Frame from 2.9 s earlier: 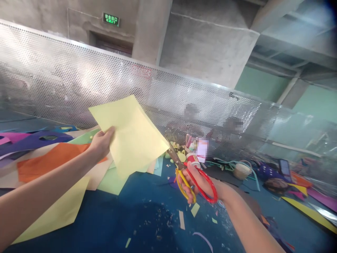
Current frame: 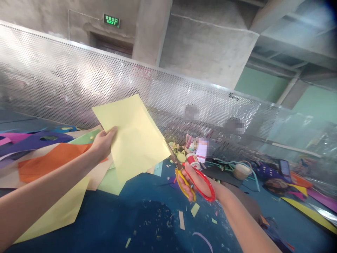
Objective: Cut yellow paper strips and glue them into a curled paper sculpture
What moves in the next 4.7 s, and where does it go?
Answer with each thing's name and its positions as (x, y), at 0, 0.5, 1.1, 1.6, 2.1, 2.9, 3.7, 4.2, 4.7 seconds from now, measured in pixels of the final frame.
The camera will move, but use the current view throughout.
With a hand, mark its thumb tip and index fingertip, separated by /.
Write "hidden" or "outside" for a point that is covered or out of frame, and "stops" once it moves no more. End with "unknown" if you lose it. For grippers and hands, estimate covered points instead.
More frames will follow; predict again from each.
pale yellow paper sheet: (134, 138) (133, 138) (134, 138) (134, 139) (136, 140) (139, 139) (142, 142) stops
left hand: (120, 130)/(122, 130) (119, 130)/(121, 130) (119, 130)/(121, 130) (119, 130)/(120, 130) (123, 132)/(124, 129) (128, 138)/(132, 134) (131, 139)/(135, 136) stops
right hand: (189, 167)/(185, 188) (187, 168)/(186, 189) (185, 164)/(185, 185) (182, 162)/(187, 181) (184, 163)/(185, 182) (186, 165)/(181, 183) (180, 169)/(176, 180) (182, 165)/(175, 182) (184, 165)/(179, 179)

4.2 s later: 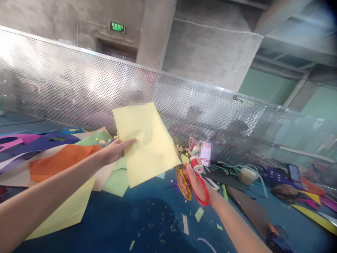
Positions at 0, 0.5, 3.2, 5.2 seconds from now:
pale yellow paper sheet: (146, 143) (147, 143) (151, 147) (152, 160)
left hand: (135, 141)/(140, 137) (135, 140)/(139, 137) (140, 143)/(146, 139) (140, 149)/(148, 146)
right hand: (187, 168)/(179, 185) (188, 167)/(183, 182) (186, 165)/(185, 186) (183, 168)/(177, 174)

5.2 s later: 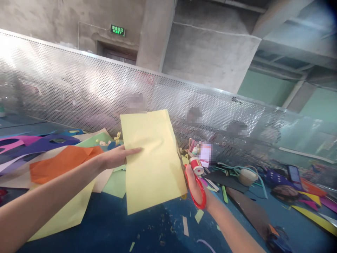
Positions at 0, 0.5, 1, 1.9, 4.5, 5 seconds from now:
pale yellow paper sheet: (152, 161) (152, 160) (153, 161) (157, 163) (159, 172) (161, 176)
left hand: (140, 150)/(148, 148) (141, 149)/(148, 147) (141, 149)/(148, 148) (144, 156)/(151, 152) (148, 158)/(155, 154) (148, 159)/(155, 155)

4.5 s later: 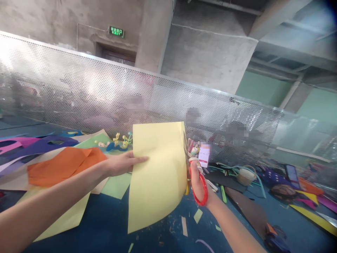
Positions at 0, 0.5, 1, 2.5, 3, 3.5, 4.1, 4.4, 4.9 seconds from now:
pale yellow paper sheet: (158, 172) (159, 177) (154, 174) (158, 186) (159, 188) (157, 188) (140, 186) (139, 188) (140, 189)
red and yellow scissors: (194, 176) (194, 175) hidden hidden hidden hidden (182, 180) stops
left hand: (146, 159)/(154, 155) (147, 159)/(154, 155) (146, 154)/(152, 153) (149, 159)/(156, 157) (150, 161)/(157, 158) (148, 160)/(154, 158) (136, 159)/(142, 160) (138, 160)/(143, 162) (139, 163)/(145, 164)
right hand: (183, 166)/(182, 159) (190, 164)/(177, 159) unknown

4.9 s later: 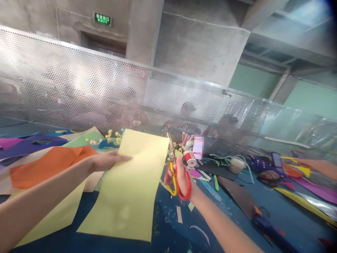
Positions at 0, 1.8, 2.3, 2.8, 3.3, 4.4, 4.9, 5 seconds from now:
pale yellow paper sheet: (133, 184) (105, 171) stops
red and yellow scissors: (176, 172) (216, 194) stops
long yellow paper strip: (163, 184) (163, 184) (201, 183) (202, 183) (210, 190) (223, 216) stops
left hand: (131, 158)/(138, 159) (149, 148)/(147, 152) (183, 160)/(183, 154) (177, 174)/(178, 174) (175, 173)/(174, 167) stops
right hand: (179, 156)/(173, 175) (202, 166)/(202, 163) (191, 158)/(187, 157) (189, 163)/(189, 162) (181, 168)/(180, 167) (198, 171)/(198, 172) (280, 237)/(275, 233) (273, 234)/(270, 230)

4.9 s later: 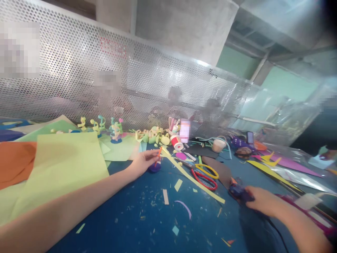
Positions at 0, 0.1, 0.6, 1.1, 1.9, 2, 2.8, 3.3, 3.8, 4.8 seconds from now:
dark blue glue gun: (241, 193) (241, 191) (238, 166) (172, 157) (170, 164) (170, 164) (169, 163) (169, 163) (170, 164) (188, 155)
orange stick on purple base: (157, 161) (156, 161) (156, 161) (149, 159) stops
left hand: (160, 158)/(160, 151) (160, 158)/(160, 151) (160, 158)/(161, 152) (154, 153)/(155, 151) (156, 154)/(156, 152) (156, 154)/(156, 152) (157, 156)/(156, 154) stops
right hand: (250, 200)/(246, 198) (244, 199)/(242, 195) (236, 171)/(238, 167) (167, 163)/(166, 164) (166, 168)/(165, 164) (166, 168)/(165, 165) (166, 168)/(165, 160) (167, 167)/(165, 160) (168, 168)/(165, 162) (184, 159)/(185, 164)

